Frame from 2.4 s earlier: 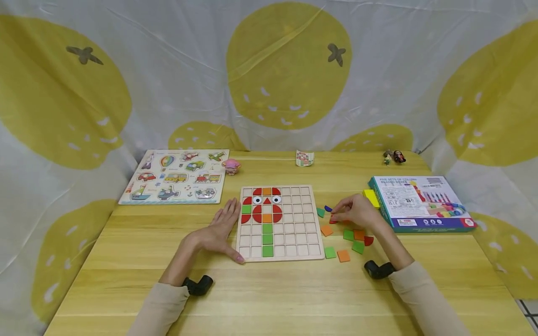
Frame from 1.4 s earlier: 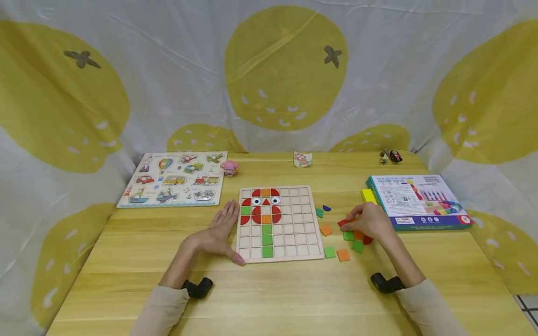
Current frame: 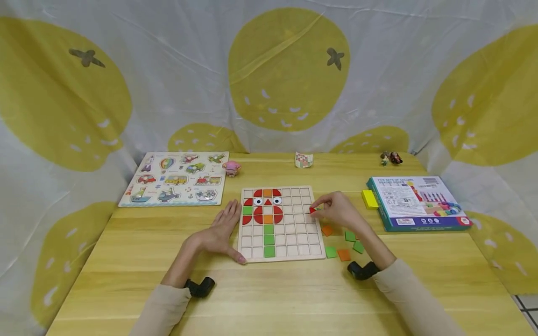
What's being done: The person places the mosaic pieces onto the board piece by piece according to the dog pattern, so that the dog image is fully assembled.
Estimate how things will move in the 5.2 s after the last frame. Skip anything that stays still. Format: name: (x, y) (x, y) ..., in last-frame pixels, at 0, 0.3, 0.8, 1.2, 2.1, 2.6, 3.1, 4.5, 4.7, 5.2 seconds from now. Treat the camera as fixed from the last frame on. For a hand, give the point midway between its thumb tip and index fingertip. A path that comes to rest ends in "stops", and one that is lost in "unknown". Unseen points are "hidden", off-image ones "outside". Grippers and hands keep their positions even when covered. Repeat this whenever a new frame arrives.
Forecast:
red quarter-circle tile: (313, 211) (288, 200) stops
green square tile: (350, 236) (350, 236) (350, 236) (350, 236) (350, 236) (344, 232) (316, 214) (288, 208) stops
right hand: (306, 212) (284, 202) (279, 201) (283, 202) (342, 227) (340, 234) (311, 216) (334, 219) (344, 228) (367, 243)

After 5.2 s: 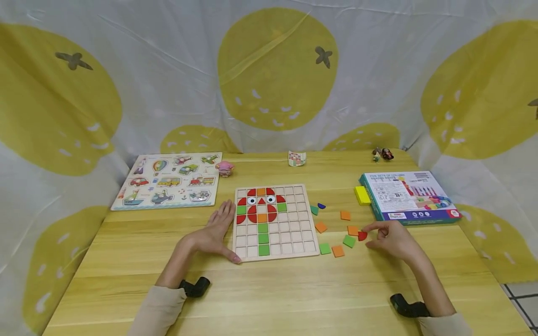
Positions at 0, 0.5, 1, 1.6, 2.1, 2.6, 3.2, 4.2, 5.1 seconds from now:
red quarter-circle tile: (362, 235) (358, 237) (353, 229) (284, 215) stops
orange square tile: (320, 227) (320, 227) (320, 227) (320, 227) (320, 227) (320, 227) (323, 227) (275, 227) (274, 226)
right hand: (360, 239) (354, 239) (347, 232) (279, 220) (278, 219) (291, 211) (318, 229) (271, 229) (338, 215)

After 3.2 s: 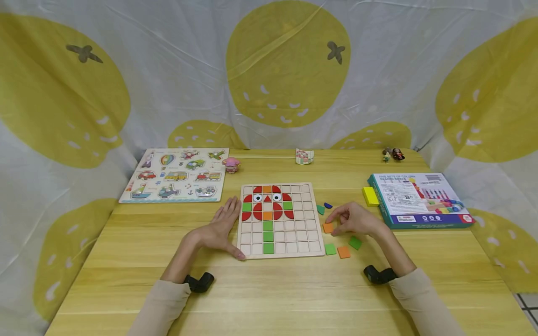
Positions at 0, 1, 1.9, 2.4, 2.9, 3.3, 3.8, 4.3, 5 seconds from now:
orange square tile: (329, 228) (281, 226) stops
orange square tile: (352, 216) (352, 216) (353, 216) (346, 213) (292, 224) stops
orange square tile: (356, 229) (356, 229) (356, 229) (356, 229) (356, 229) (356, 229) (356, 229) (354, 229) (282, 236)
right hand: (324, 230) (276, 228) (344, 216) (340, 214) (287, 226) (285, 226) (328, 220) (351, 231) (280, 239)

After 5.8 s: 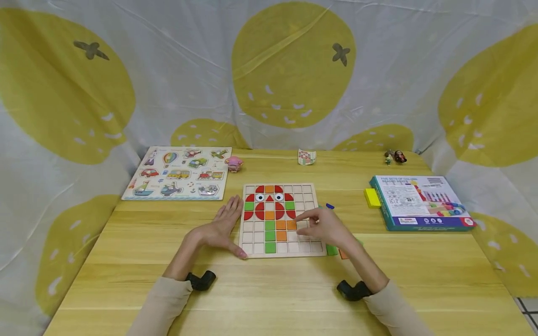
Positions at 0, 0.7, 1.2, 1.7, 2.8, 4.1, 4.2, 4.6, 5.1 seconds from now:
orange square tile: (344, 254) (345, 253) (314, 239) (292, 236) stops
teal quarter-circle tile: (322, 210) (322, 210) (322, 210) (322, 210) (323, 209) (327, 212) (326, 211) (304, 221) (303, 224)
right hand: (291, 230) (343, 253) (311, 241) (288, 238) (317, 211) (322, 214) (320, 213) (299, 224) (297, 227)

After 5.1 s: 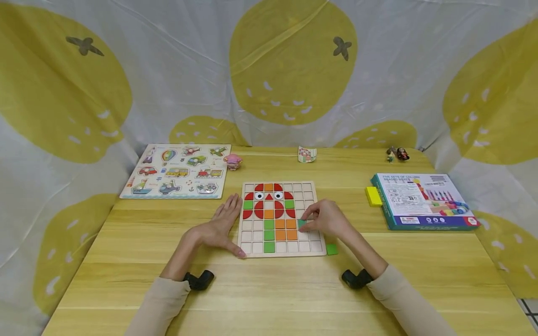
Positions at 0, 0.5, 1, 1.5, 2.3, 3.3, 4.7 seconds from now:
blue semicircle tile: hidden hidden (330, 203) (314, 224) stops
green square tile: (331, 248) (331, 248) (331, 248) (331, 248) (331, 248) (323, 238) (303, 235)
right hand: (296, 226) (301, 219) (326, 206) (310, 224) (324, 239) (319, 240) (351, 244)

